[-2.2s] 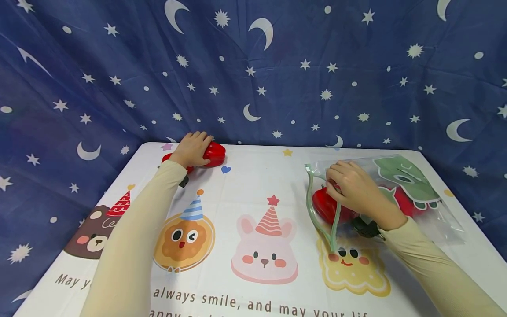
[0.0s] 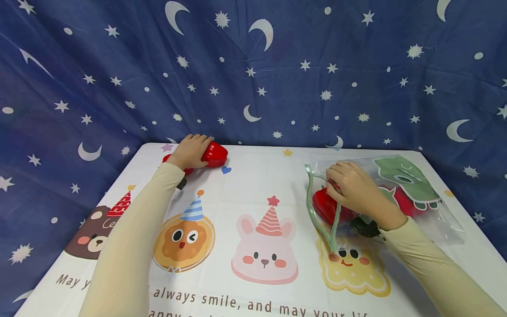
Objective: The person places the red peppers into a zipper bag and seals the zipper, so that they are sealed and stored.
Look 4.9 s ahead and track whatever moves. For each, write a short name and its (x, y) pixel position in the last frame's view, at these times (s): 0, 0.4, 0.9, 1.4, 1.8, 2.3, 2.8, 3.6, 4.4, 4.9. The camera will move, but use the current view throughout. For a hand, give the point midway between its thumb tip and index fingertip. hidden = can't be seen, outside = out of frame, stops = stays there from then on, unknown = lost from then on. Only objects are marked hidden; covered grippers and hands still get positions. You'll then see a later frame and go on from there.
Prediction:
red bell pepper: (212, 155) (212, 155) (213, 155) (213, 156) (213, 156) (216, 157) (227, 161) (241, 169) (264, 181) (284, 189)
left hand: (208, 152) (209, 153) (211, 154) (211, 155) (211, 156) (213, 158) (223, 163) (238, 169) (260, 179) (278, 188)

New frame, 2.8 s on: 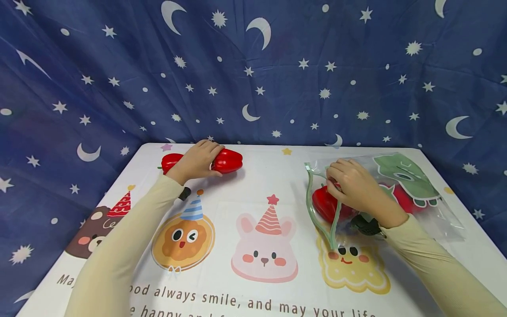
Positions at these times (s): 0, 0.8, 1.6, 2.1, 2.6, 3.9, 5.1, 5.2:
red bell pepper: (226, 160) (240, 169) (263, 181) (283, 188) (294, 189) (306, 193) (310, 186) (310, 185)
left hand: (222, 162) (237, 169) (259, 178) (277, 187) (289, 188) (301, 193) (303, 187) (304, 186)

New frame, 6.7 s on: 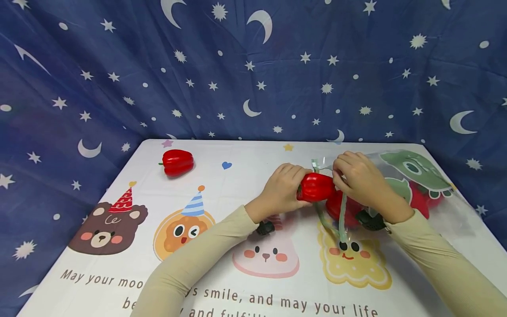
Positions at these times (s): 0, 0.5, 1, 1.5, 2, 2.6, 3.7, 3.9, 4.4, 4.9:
red bell pepper: (316, 187) (319, 188) (321, 191) (324, 189) (324, 184) (328, 184) (334, 181) stops
left hand: (312, 188) (313, 189) (315, 192) (316, 188) (316, 184) (317, 187) (315, 185) (313, 183) (298, 178) (276, 174)

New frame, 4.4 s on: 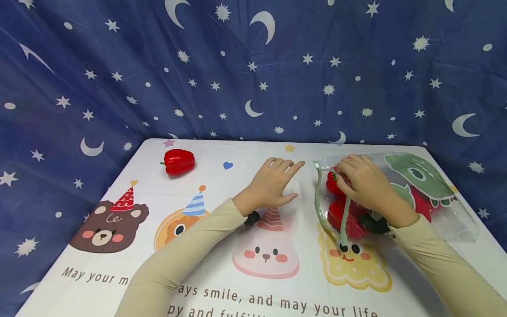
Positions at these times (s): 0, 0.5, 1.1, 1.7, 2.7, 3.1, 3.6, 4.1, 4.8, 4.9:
left hand: (299, 179) (277, 175) (241, 165) (209, 156) (178, 155) (177, 157) (177, 158) (176, 160) (177, 164) (178, 164)

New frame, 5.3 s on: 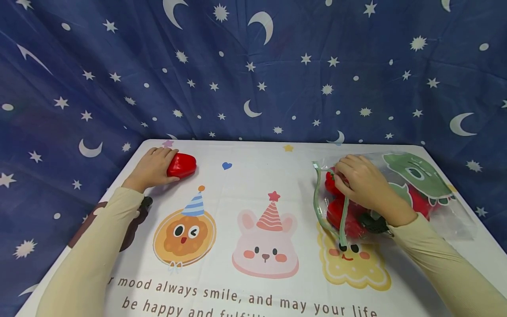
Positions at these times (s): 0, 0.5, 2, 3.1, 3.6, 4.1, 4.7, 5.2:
red bell pepper: (181, 165) (181, 165) (222, 163) (269, 182) (294, 186) (310, 189) (318, 187) (320, 188)
left hand: (176, 165) (177, 166) (217, 163) (265, 181) (289, 185) (304, 188) (313, 185) (315, 188)

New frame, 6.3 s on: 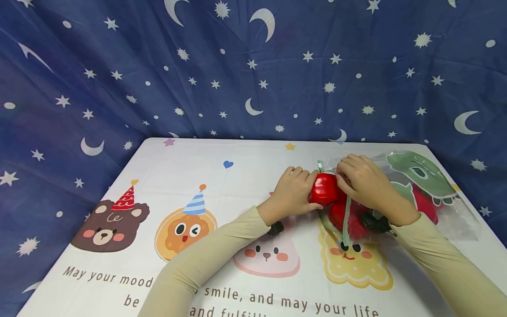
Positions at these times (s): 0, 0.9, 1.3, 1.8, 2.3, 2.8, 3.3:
red bell pepper: (324, 188) (329, 186) (329, 186) (331, 185) stops
left hand: (319, 189) (320, 192) (322, 186) (321, 185) (321, 188) (321, 186) (311, 167)

